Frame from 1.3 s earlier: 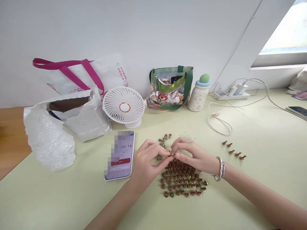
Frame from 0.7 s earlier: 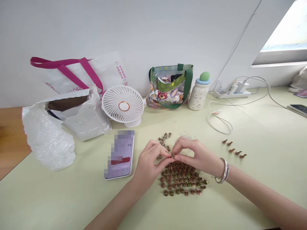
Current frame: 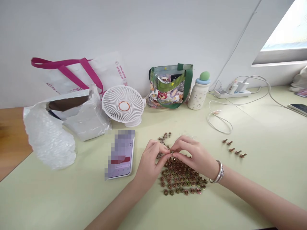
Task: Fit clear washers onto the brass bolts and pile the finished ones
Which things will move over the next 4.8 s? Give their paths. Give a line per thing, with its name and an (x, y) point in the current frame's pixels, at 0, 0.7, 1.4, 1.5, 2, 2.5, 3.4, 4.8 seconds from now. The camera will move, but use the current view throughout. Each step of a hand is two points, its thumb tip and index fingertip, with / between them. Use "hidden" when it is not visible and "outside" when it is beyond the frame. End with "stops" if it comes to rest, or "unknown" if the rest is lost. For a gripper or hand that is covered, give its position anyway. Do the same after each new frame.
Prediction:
brass bolt: (172, 153) (172, 153) (171, 152) (171, 153) (172, 155) (175, 159) hidden hidden
brass bolt: hidden hidden hidden hidden hidden hidden (165, 147) (170, 153)
left hand: (168, 153)/(167, 157) (169, 154)/(167, 156) (167, 153)/(166, 156) (167, 153)/(166, 156) (167, 155)/(168, 155) (171, 158)/(175, 158) (161, 147)/(166, 149) (168, 154)/(166, 154)
right hand: (174, 154)/(173, 154) (174, 152)/(173, 154) (175, 154)/(172, 154) (175, 154)/(173, 154) (176, 155)/(173, 157) (182, 140)/(181, 139) (173, 150)/(169, 151) (171, 153)/(173, 155)

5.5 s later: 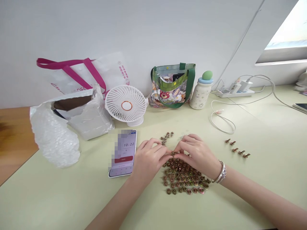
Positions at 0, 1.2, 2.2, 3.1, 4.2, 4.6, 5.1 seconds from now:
brass bolt: (172, 134) (172, 134) (172, 134) (175, 152) (175, 153) (176, 157) (182, 166)
left hand: (172, 155)/(169, 155) (168, 152)/(167, 153) (174, 159)/(178, 159) (174, 155)/(173, 150) (173, 154)/(170, 155) (175, 158)/(174, 158) (181, 169)/(182, 166)
right hand: (174, 154)/(177, 154) (182, 141)/(182, 141) (174, 135)/(172, 134) (178, 153)/(178, 153) (180, 151)/(180, 154) (187, 138)/(185, 137) (186, 138)/(185, 136)

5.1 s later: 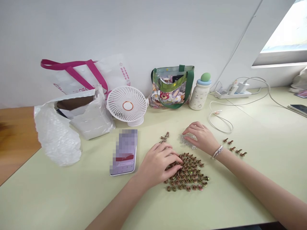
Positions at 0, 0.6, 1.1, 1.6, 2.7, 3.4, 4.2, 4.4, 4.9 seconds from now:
brass bolt: (167, 134) (167, 135) (173, 149) (174, 149) (174, 150) (174, 150) (179, 160) (179, 159) hidden
left hand: (180, 166)/(182, 164) (177, 162)/(178, 162) (173, 151)/(171, 148) (171, 152)/(173, 148) (173, 151)/(168, 153) (173, 151)/(170, 151) (178, 162)/(179, 160) (177, 160)/(179, 159) (172, 155)/(175, 156)
right hand: (186, 137)/(184, 136) (170, 134)/(169, 133) (176, 151)/(173, 150) (178, 149)/(176, 150) (177, 150)/(177, 152) (177, 152)/(177, 150) (185, 138)/(185, 137) (184, 136)/(182, 135) (169, 135)/(169, 136)

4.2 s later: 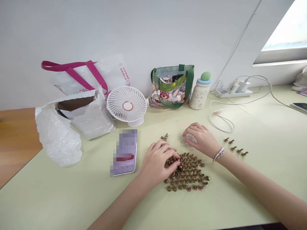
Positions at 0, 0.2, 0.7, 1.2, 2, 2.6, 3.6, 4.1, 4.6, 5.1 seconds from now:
brass bolt: (166, 135) (166, 135) (167, 136) (173, 148) (173, 150) (173, 150) (181, 161) hidden hidden hidden
brass bolt: hidden hidden hidden hidden hidden hidden hidden (166, 137) (172, 141) (172, 148)
left hand: (179, 161)/(179, 160) (177, 160)/(179, 159) (173, 155)/(175, 156) (172, 151)/(171, 148) (173, 153)/(168, 152) (172, 152)/(169, 151) (179, 162)/(180, 160) (180, 168)/(182, 165) (168, 149)/(169, 144) (170, 149)/(170, 148)
right hand: (185, 138)/(185, 137) (184, 136)/(183, 135) (169, 135)/(169, 136) (178, 148)/(177, 149) (177, 150)/(175, 149) (175, 152)/(175, 151) (185, 137)/(184, 136) (169, 138)/(167, 136) (175, 141)/(175, 141) (176, 150)/(176, 148)

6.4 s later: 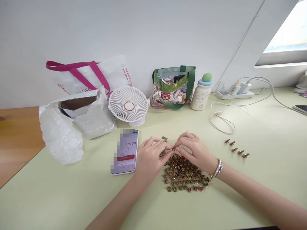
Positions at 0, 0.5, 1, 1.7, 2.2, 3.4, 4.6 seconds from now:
brass bolt: (174, 149) (175, 152) (179, 159) hidden hidden hidden hidden
brass bolt: hidden hidden (166, 139) (166, 139) (166, 139) (174, 149) (175, 151)
left hand: (171, 150)/(170, 150) (173, 151)/(171, 151) (178, 160)/(178, 159) (177, 159)/(180, 161) (176, 158)/(179, 160) (172, 151)/(171, 149) (175, 153)/(172, 152)
right hand: (177, 149)/(176, 150) (179, 149)/(178, 151) (184, 138)/(185, 136) (169, 138)/(167, 136) (168, 138)/(168, 137) (180, 149)/(179, 151) (180, 152)/(177, 152)

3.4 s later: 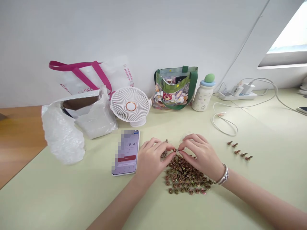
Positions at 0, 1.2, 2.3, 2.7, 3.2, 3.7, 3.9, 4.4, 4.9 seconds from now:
brass bolt: (176, 150) (176, 153) (177, 152) (183, 165) hidden hidden hidden hidden hidden
brass bolt: (166, 141) (166, 141) (166, 141) (166, 141) (166, 141) (175, 141) (175, 148) (174, 150) (176, 151)
left hand: (173, 152)/(173, 150) (176, 155)/(173, 153) (174, 152)/(174, 151) (183, 167)/(183, 164) (182, 167)/(185, 168) (173, 152)/(175, 150) (173, 151)/(172, 146) (173, 151)/(171, 150) (175, 153)/(171, 153)
right hand: (182, 151)/(181, 152) (181, 153)/(179, 153) (182, 152)/(181, 151) (190, 138)/(189, 136) (172, 141)/(169, 139) (178, 141)/(177, 141) (180, 148)/(179, 148) (177, 150)/(176, 152) (180, 152)/(177, 151)

